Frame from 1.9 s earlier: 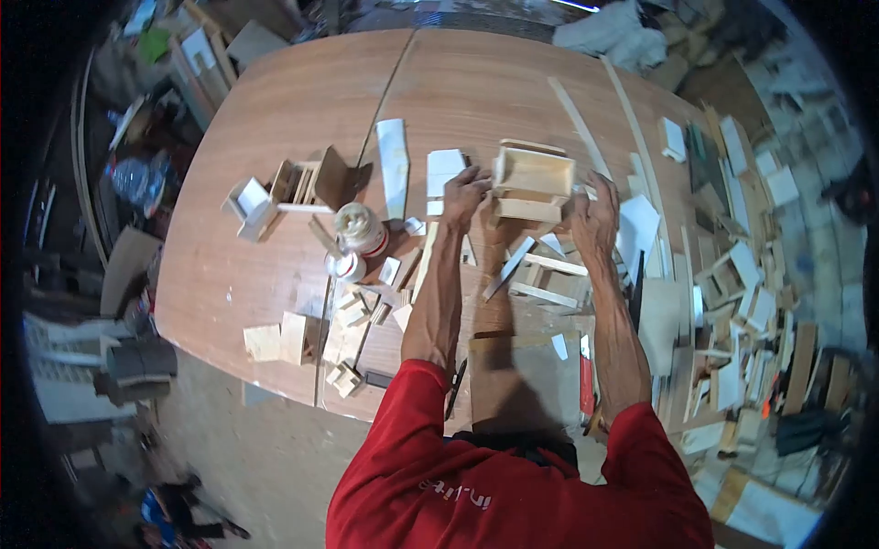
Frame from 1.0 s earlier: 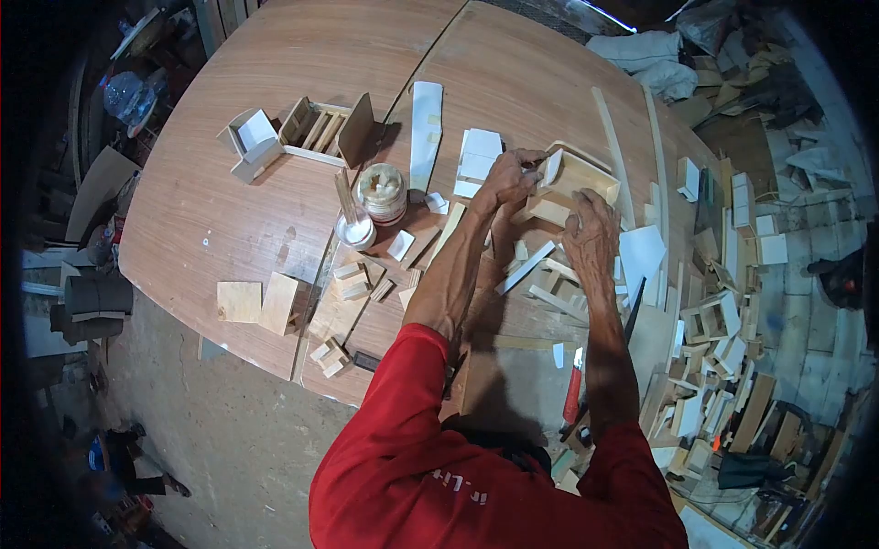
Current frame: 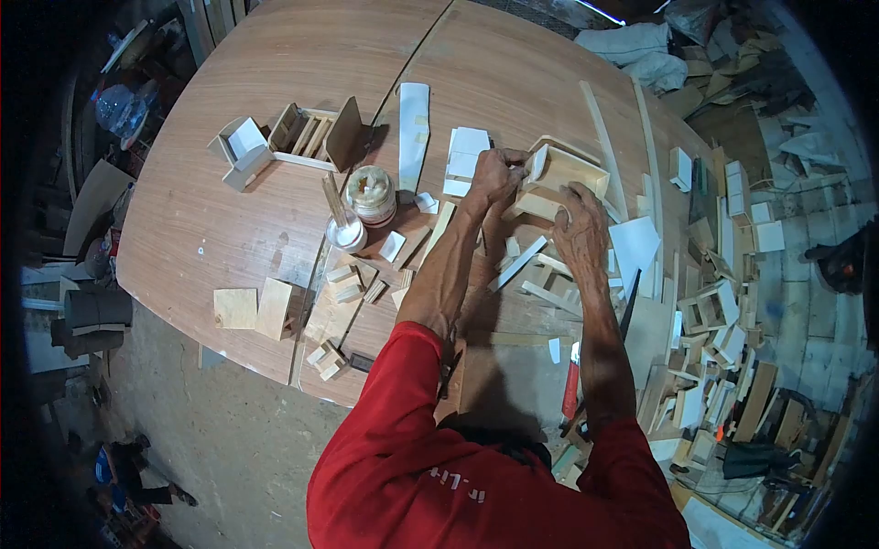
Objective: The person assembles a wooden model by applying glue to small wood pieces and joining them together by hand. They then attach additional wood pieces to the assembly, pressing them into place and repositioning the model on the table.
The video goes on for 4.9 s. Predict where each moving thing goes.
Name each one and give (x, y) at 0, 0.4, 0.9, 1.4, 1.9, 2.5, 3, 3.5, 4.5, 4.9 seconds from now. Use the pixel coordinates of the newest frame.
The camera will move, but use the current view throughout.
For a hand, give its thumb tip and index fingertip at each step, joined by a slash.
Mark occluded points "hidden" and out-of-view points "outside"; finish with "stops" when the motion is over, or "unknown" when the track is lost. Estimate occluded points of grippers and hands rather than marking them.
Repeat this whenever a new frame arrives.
left hand: (524, 169)/(528, 159) (521, 170)/(528, 154) (500, 165)/(493, 139) (560, 213)/(553, 204) (561, 188)/(556, 184) (567, 187)/(565, 188) (571, 191)/(570, 192) (566, 189)/(566, 191) stops
right hand: (565, 214)/(566, 191) (567, 213)/(566, 190) (624, 229)/(626, 208) (624, 265)/(624, 255) (598, 231)/(604, 217) (580, 222)/(585, 208) (581, 217)/(583, 207) (577, 217)/(578, 209) (576, 200)/(576, 189) (575, 199)/(575, 190)

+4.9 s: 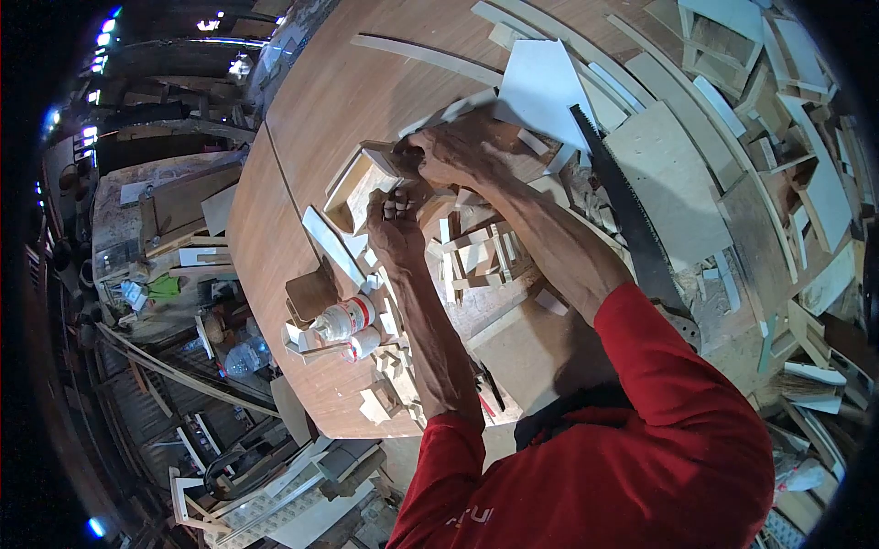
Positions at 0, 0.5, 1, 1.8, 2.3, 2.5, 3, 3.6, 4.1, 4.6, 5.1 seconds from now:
left hand: (371, 197)/(381, 192) (372, 195)/(380, 192) (373, 196)/(380, 193) (366, 218)/(378, 205) (405, 300)/(402, 286) (456, 329)/(444, 313) (549, 357)/(534, 341) (601, 400)/(594, 378) (594, 419)/(579, 397) (550, 425)/(548, 400) (484, 433)/(454, 409)
right hand: (421, 159)/(416, 150) (416, 156)/(405, 145) (423, 158)/(407, 142) (463, 114)/(463, 111) (567, 213)/(574, 214) (552, 290)/(557, 292) (585, 342)/(587, 352) (632, 383)/(627, 376) (616, 407)/(610, 411) (577, 411)/(573, 408) (481, 428)/(487, 416)

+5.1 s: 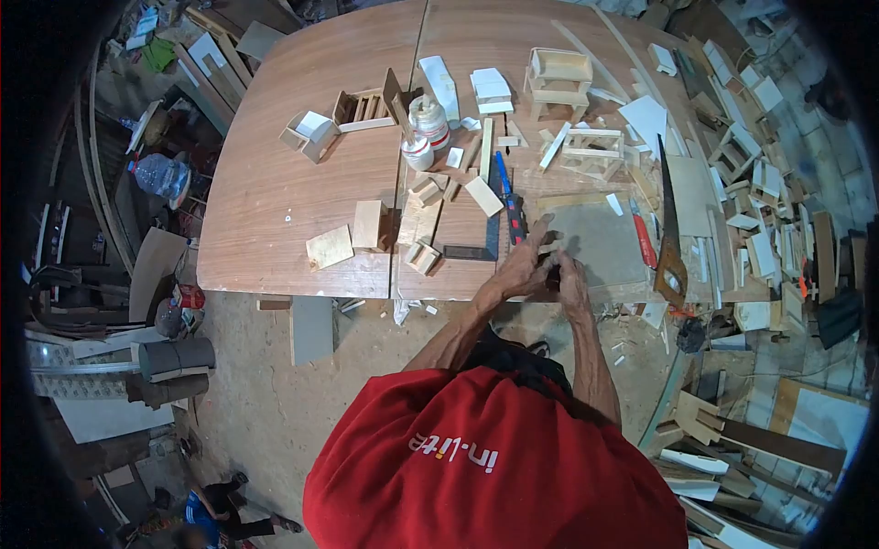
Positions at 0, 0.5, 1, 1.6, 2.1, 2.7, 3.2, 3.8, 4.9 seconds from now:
small wooden stool with square top: (423, 258) (423, 258) (423, 258) (421, 257) (451, 245) (591, 237) (594, 234) (603, 232) (608, 230)
left hand: (556, 258)/(551, 214) (494, 237)/(475, 195) (340, 216)/(335, 206) (400, 219)/(399, 208) (457, 245)/(449, 221) (563, 244)/(568, 214) (589, 235)/(584, 216) (595, 251)/(596, 206) (431, 196)/(419, 187)
right hand: (565, 244)/(544, 259) (503, 233)/(505, 242) (542, 248)/(539, 253) (467, 253)/(468, 252) (474, 257)/(479, 249) (601, 260)/(616, 239) (614, 257)/(623, 235) (620, 256)/(624, 236) (623, 253)/(625, 232)

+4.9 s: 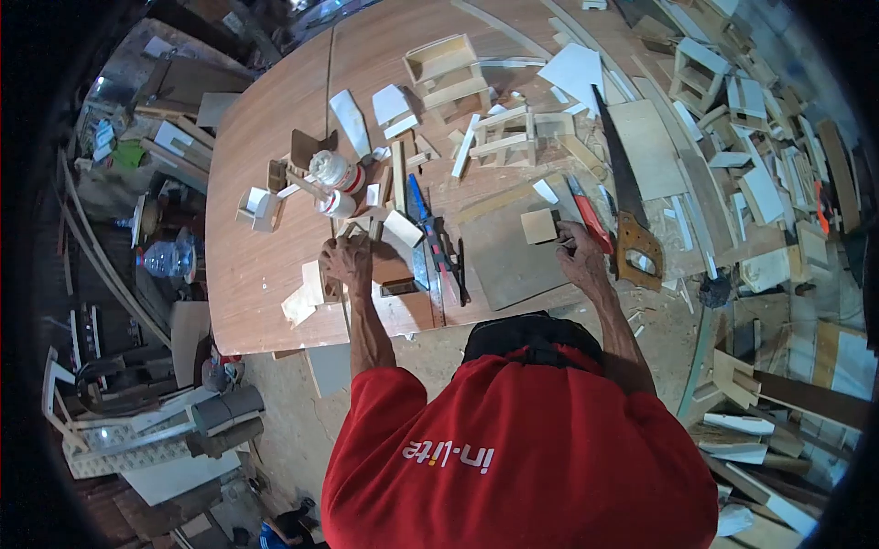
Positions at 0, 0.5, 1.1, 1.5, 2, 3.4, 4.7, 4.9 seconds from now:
small wooden stool with square top: (352, 239) (492, 227) (484, 232) (496, 226) (500, 227) (514, 227) (500, 230) (500, 230)
left hand: (357, 243)/(345, 238) (473, 227)/(486, 230) (468, 238)/(462, 219) (489, 249)/(489, 207) (498, 253)/(494, 212) (536, 250)/(525, 204) (420, 238)/(412, 235) (395, 241)/(395, 239)
right hand: (565, 247)/(563, 222) (563, 247)/(563, 226) (561, 247)/(561, 228) (562, 247)/(562, 226) (559, 245)/(561, 228) (583, 209)/(589, 206) (565, 188)/(571, 191) (562, 192)/(569, 196)

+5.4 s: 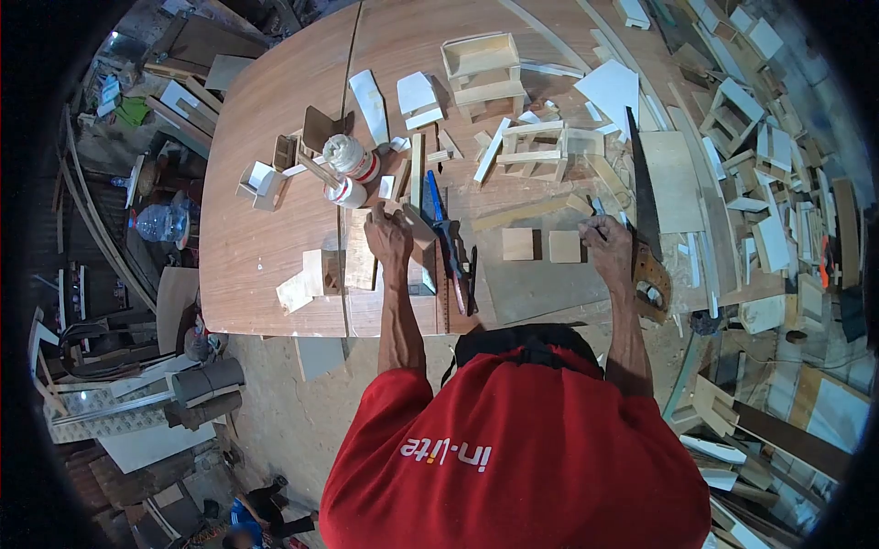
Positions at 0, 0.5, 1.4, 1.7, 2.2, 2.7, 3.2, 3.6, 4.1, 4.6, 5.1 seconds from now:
short thin wood strip: (449, 145) (449, 145) (449, 145) (461, 149) (484, 155) (514, 164) (578, 241) (579, 235) (575, 235) (575, 233) hidden
left hand: (397, 213)/(385, 204) (396, 194)/(383, 195) (404, 174)/(395, 163) (448, 144)/(435, 142) (453, 140)/(430, 131) (513, 176)/(489, 142) (557, 244)/(567, 231) (558, 250)/(567, 230) (551, 250)/(565, 228) (562, 247)/(567, 222) (567, 250)/(567, 232)
right hand: (583, 228)/(587, 228) (593, 230)/(591, 229) (593, 234)/(590, 232) (599, 234)/(598, 227) (596, 238)/(594, 231) (594, 220)/(594, 209) (586, 245)/(581, 234) (592, 240)/(588, 229) (589, 245)/(585, 231) (598, 227)/(599, 208) (584, 211)/(586, 196)

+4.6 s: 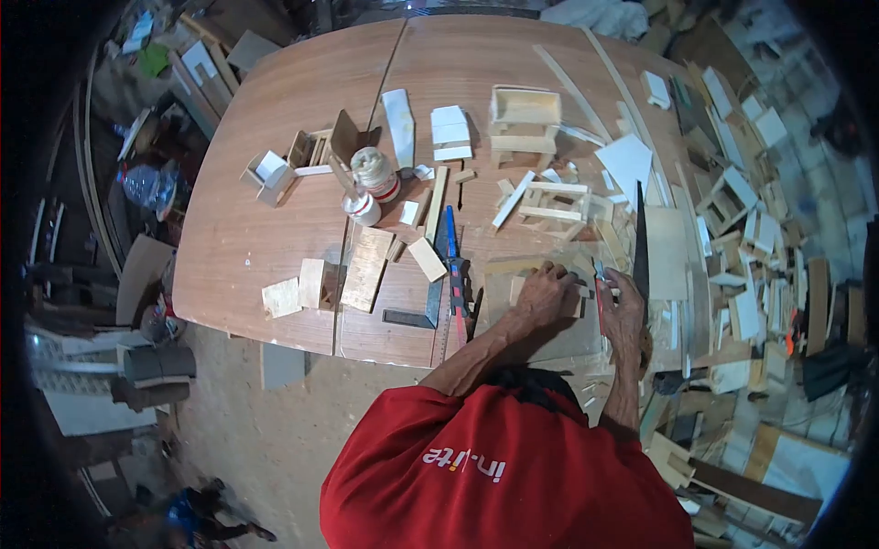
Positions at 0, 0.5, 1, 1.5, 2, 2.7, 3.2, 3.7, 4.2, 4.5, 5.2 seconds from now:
left hand: (565, 301)/(574, 279) (569, 304)/(572, 288) (575, 299)/(581, 282) (572, 306)/(582, 292) (577, 306)/(582, 292) (570, 299)/(578, 274) (540, 292)/(545, 265) (554, 296)/(565, 284) stops
right hand: (606, 288)/(609, 271) (597, 272)/(599, 259) (603, 287)/(606, 276) (627, 286)/(629, 275) (629, 288)/(625, 279) (611, 293)/(609, 284) (599, 295)/(597, 289) stops

